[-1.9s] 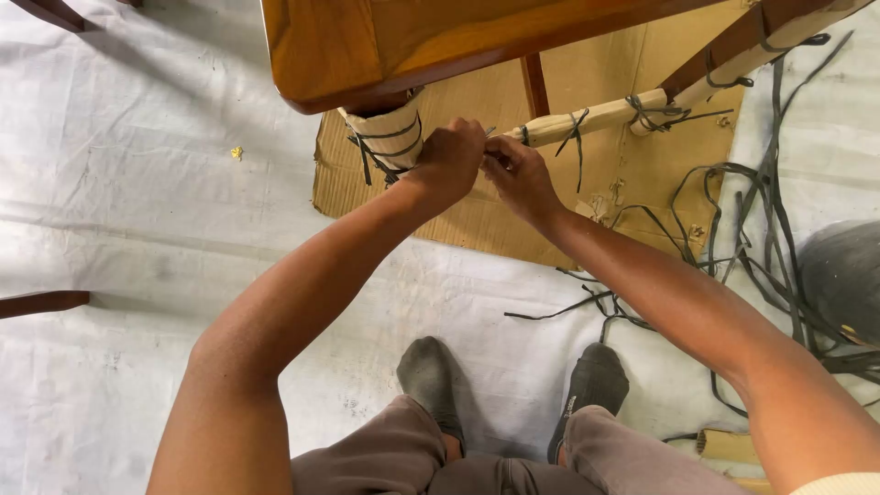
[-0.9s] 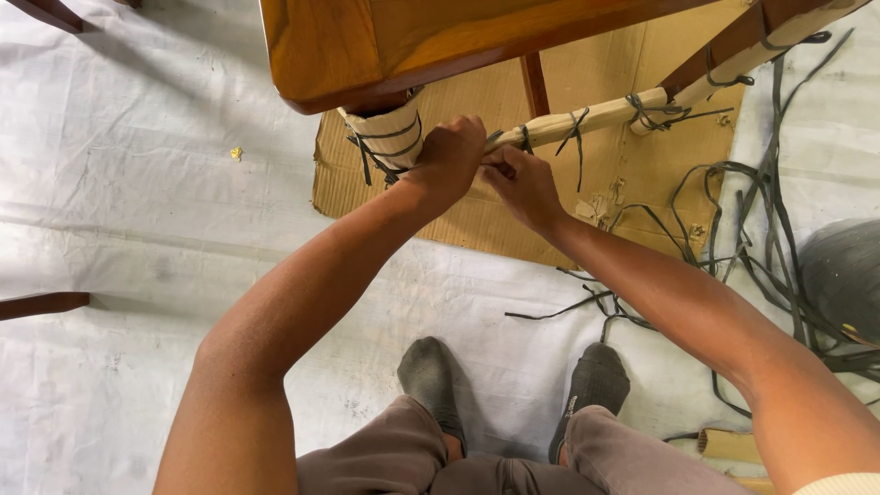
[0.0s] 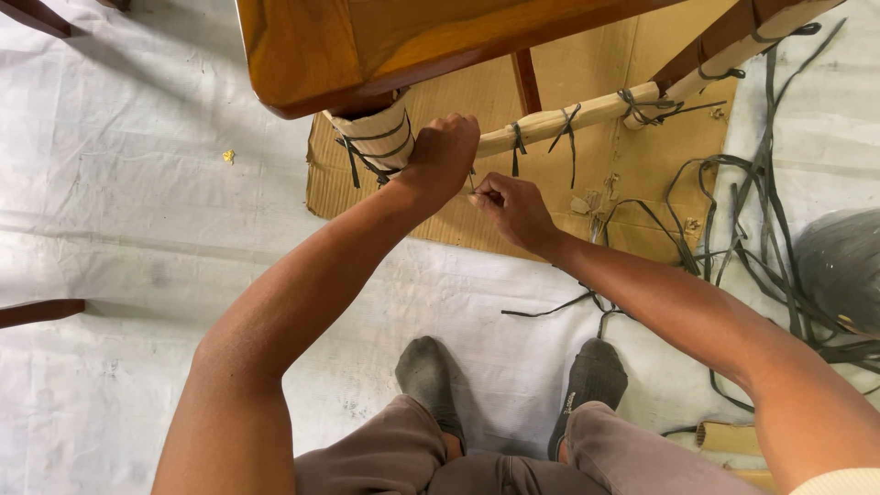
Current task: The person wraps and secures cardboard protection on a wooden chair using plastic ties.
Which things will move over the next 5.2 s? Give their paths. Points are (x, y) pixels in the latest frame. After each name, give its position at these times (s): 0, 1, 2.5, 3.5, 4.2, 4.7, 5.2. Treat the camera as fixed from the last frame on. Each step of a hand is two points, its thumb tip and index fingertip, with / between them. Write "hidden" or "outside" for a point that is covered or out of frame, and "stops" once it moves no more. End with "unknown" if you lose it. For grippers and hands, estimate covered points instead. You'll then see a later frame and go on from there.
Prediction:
short knotted black plastic tie: (473, 179) (474, 172) (458, 157) stops
left hand: (457, 155)/(461, 139) (459, 153)/(461, 136) (519, 231)/(535, 218) (568, 242)/(547, 237) (639, 307)/(625, 300) (684, 438)/(669, 421) outside
right hand: (471, 197)/(484, 201) (503, 255)/(514, 255) (631, 259)/(634, 256) (814, 204)/(815, 202) (851, 225)/(842, 228) (734, 369)/(742, 357) outside

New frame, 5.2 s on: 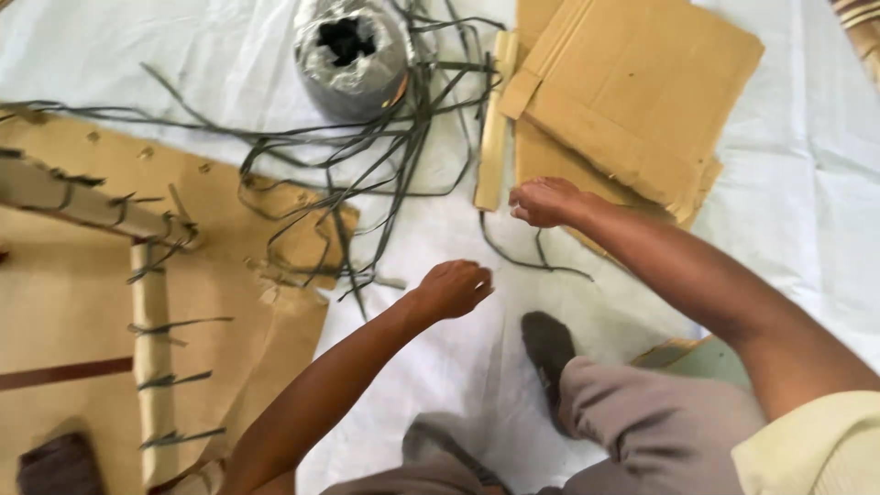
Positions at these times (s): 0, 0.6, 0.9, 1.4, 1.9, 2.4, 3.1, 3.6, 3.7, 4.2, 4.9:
large creased cardboard sheet: (639, 96) (670, 71) (629, 95) (555, 156) (550, 143) (483, 102) (121, 320) (26, 439) (11, 441) outside outside
left hand: (491, 289)/(481, 289) (476, 254)/(475, 255) (499, 239)/(495, 235) (486, 235)/(484, 208) (444, 231)/(449, 206) (335, 252)/(334, 237) outside outside outside outside outside
right hand: (516, 215)/(516, 207) (653, 176)/(659, 121) (593, 167)/(593, 126) (466, 203)/(474, 158) (607, 151)/(631, 131) (586, 152)/(585, 156) (331, 236)/(322, 242) (147, 333)/(158, 347) (109, 365)/(129, 374) outside/(0, 489) outside

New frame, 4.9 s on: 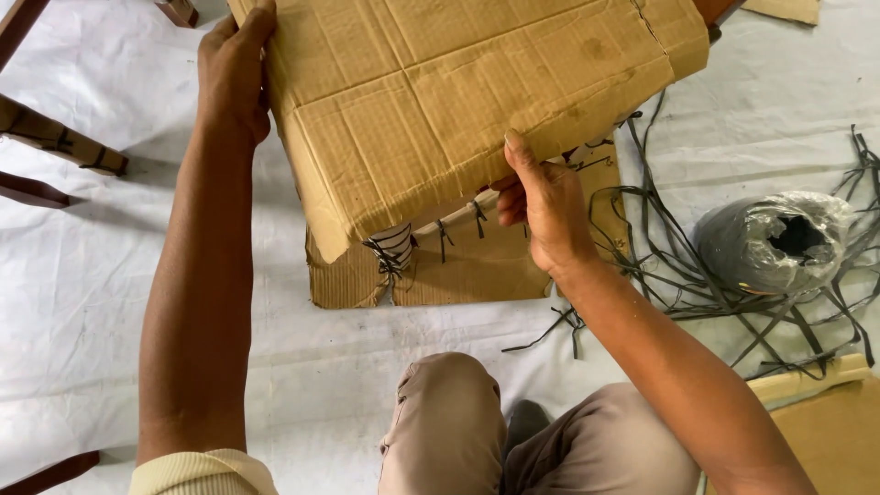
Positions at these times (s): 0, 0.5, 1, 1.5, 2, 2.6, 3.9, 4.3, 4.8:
large creased cardboard sheet: (461, 83) (467, 79) (463, 83) (484, 84) (479, 82) (429, 83) (599, 76) stops
wooden chair with wrapped legs: (399, 241) (407, 225) (459, 234) (489, 256) (499, 246) stops
long black plastic tie: hidden hidden hidden (567, 288) (567, 288) (567, 288) (603, 262) (588, 273) (591, 294)
left hand: (261, 5)/(273, 9) (286, 5)/(299, 12) (310, 24)/(320, 27) (390, 105)/(385, 107) (391, 107)/(260, 76) (533, 244)/(539, 170) (520, 361)/(536, 338) (547, 324)/(570, 277) (569, 335)/(597, 291)
right hand: (515, 141)/(503, 169) (525, 115)/(515, 117) (576, 92)/(563, 91) (676, 45)/(650, 52) (680, 62)/(721, 52) (658, 158)/(654, 149) (621, 287)/(610, 279) (563, 308)/(564, 303) (565, 324)/(560, 326)

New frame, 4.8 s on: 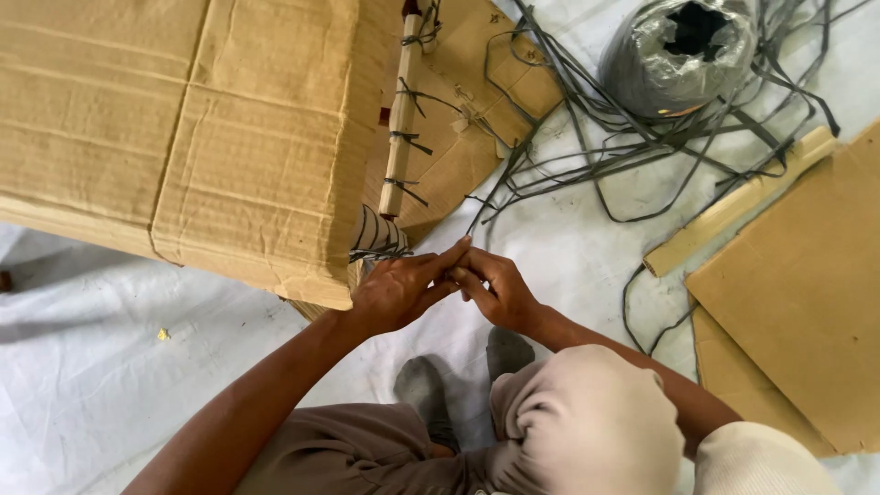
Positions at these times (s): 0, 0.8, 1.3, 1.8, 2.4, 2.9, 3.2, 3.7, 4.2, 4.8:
long black plastic tie: (470, 234) (400, 298) (373, 336) (303, 320) (107, 98) (138, 78) (127, 110) (175, 172) (207, 167) (247, 186)
left hand: (455, 289)/(464, 233) (317, 321)/(326, 314) (159, 264)/(157, 268) (76, 146)/(85, 158) (120, 56)/(161, 47) (119, 44)/(151, 31) (62, 55)/(99, 61) (139, 189)/(156, 201) (295, 209)/(305, 223) (172, 140)/(189, 120)
right hand: (457, 276)/(454, 279) (460, 277)/(463, 276) (437, 306)/(439, 301) (334, 315)/(344, 310) (193, 82)/(199, 72) (195, 64)/(205, 66) (219, 137)/(224, 121) (305, 221)/(312, 212) (314, 206)/(315, 202) (355, 198)/(360, 206)

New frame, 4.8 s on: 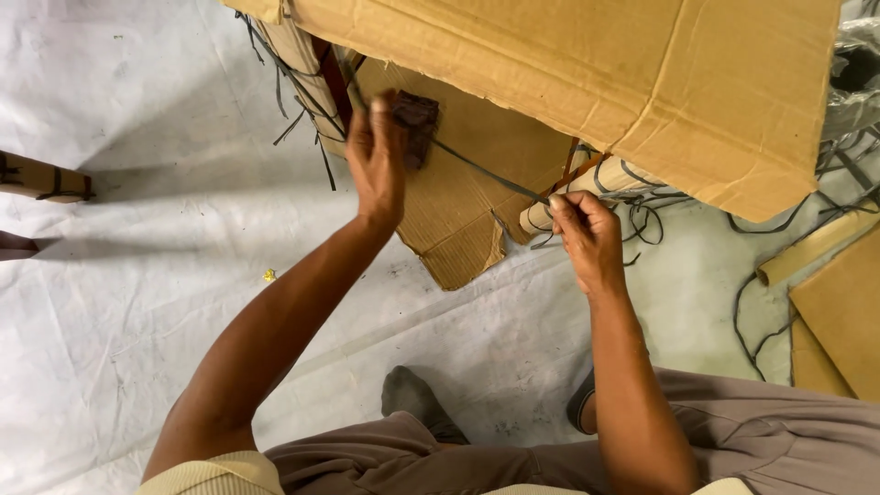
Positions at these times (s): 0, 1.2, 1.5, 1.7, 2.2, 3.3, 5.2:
long black plastic tie: (481, 168) (526, 184) (592, 200) (587, 200) (570, 200) (426, 192) (554, 88)
left hand: (386, 106)/(390, 90) (517, 192)/(536, 171) (485, 123)/(489, 124) (522, 127)/(516, 114) (528, 128)/(523, 110) (450, 157)/(420, 165) unknown
right hand: (553, 200)/(549, 209) (577, 188)/(571, 195) (682, 189)/(671, 187) (659, 169)/(666, 151) (678, 136)/(648, 112) (805, 181)/(773, 165) (574, 108)/(579, 127)

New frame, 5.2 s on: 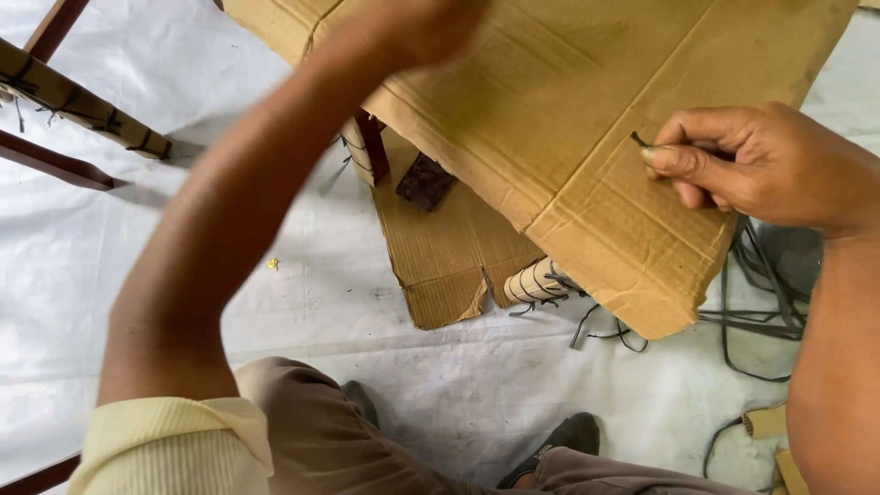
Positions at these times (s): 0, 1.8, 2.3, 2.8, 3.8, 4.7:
long black plastic tie: (642, 143) (568, 133) (634, 105) (687, 144) (555, 85) (693, 144)
right hand: (655, 163)/(656, 182) (710, 186)/(698, 198) (787, 111)/(774, 150) (806, 184)/(772, 259) (674, 152)/(681, 150) (724, 129)/(729, 161)

